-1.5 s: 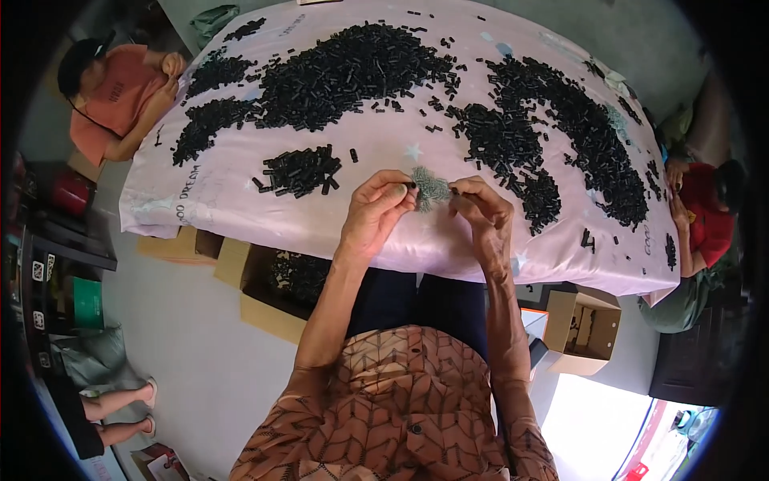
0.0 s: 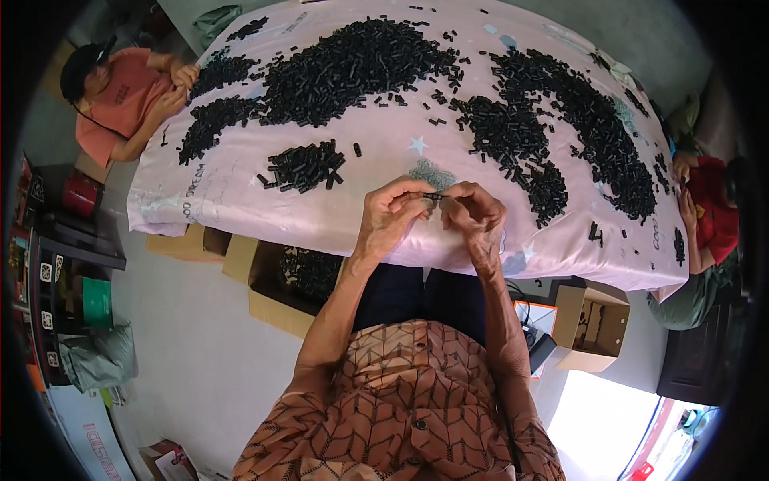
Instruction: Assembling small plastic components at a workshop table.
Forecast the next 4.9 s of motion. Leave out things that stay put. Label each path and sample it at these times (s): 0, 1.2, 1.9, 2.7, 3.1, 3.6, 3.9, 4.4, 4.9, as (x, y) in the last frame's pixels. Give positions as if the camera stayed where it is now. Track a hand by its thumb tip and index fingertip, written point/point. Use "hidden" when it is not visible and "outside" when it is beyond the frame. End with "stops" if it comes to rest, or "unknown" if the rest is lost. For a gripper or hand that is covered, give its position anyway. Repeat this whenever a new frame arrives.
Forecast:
small black plastic housing: (428, 196) (424, 199) (425, 200) (424, 200) (422, 201) (416, 197) (425, 210) (430, 229) (426, 210)
small black plastic insert: (440, 197) (431, 205) (431, 205) (428, 205) (426, 205) (419, 202) (428, 215) (432, 232) (431, 215)
left hand: (426, 203)/(432, 190) (417, 205)/(427, 189) (416, 203)/(423, 191) (418, 210)/(422, 189) (415, 213)/(424, 190) (413, 204)/(419, 186) (419, 217)/(428, 195) (423, 234)/(433, 200) (421, 219)/(430, 203)
right hand: (446, 203)/(444, 198) (435, 213)/(436, 207) (433, 215)/(435, 208) (431, 214)/(435, 210) (425, 215)/(436, 218) (480, 203)/(483, 200) (427, 233)/(439, 194) (420, 252)/(431, 212) (432, 229)/(439, 218)

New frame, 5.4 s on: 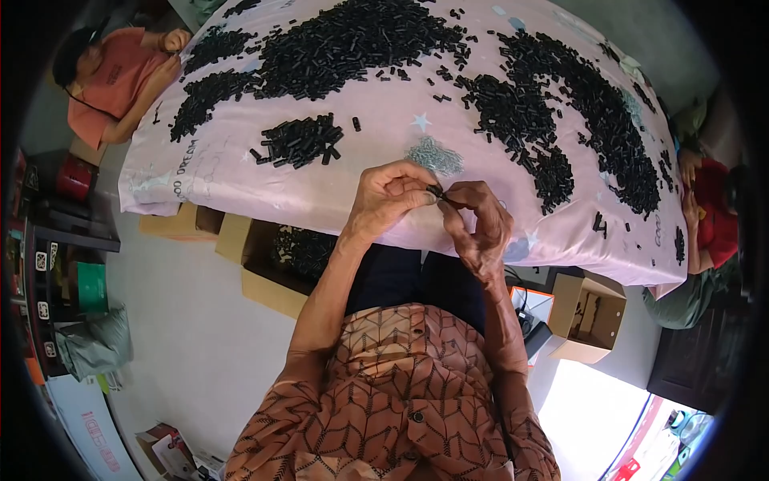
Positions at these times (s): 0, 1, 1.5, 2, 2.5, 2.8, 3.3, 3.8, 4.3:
small black plastic housing: (433, 190) (435, 200) (412, 163) (395, 152) (407, 162) (425, 172) (433, 170) stops
small black plastic insert: (443, 196) (446, 202) (483, 172) (486, 160) stops
left hand: (428, 199)/(431, 183) (435, 206)/(436, 194) (404, 169)/(410, 157) (391, 158)/(392, 145) (403, 168)/(406, 155) (423, 176)/(427, 167) (431, 176)/(432, 168) (417, 171)/(420, 159) (418, 173)/(423, 163)
right hand: (444, 207)/(453, 196) (449, 201)/(449, 203) (487, 177)/(490, 171) (454, 185)/(456, 180) (456, 186)/(459, 183) (455, 181)/(455, 175) (453, 178)/(450, 172) (451, 181)/(449, 171) (445, 183)/(448, 177)

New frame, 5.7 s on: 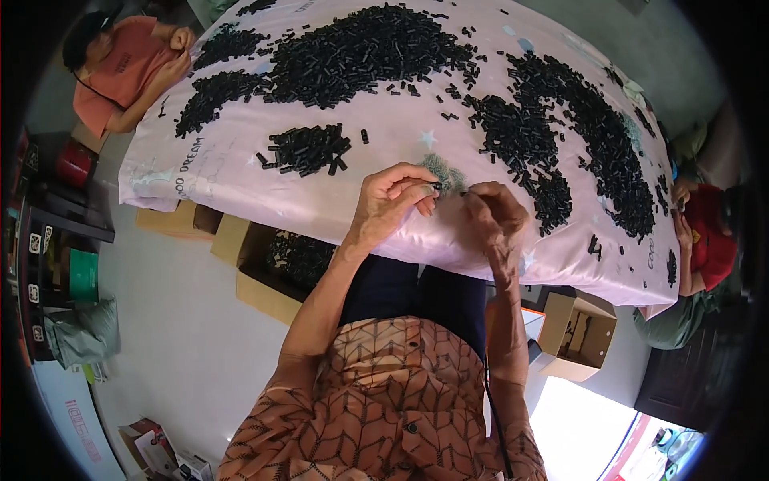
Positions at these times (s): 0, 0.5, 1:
small black plastic insert: (464, 194) (449, 197) (448, 197)
right hand: (473, 201)/(473, 193) (453, 210)/(456, 196) (448, 211)/(455, 201)

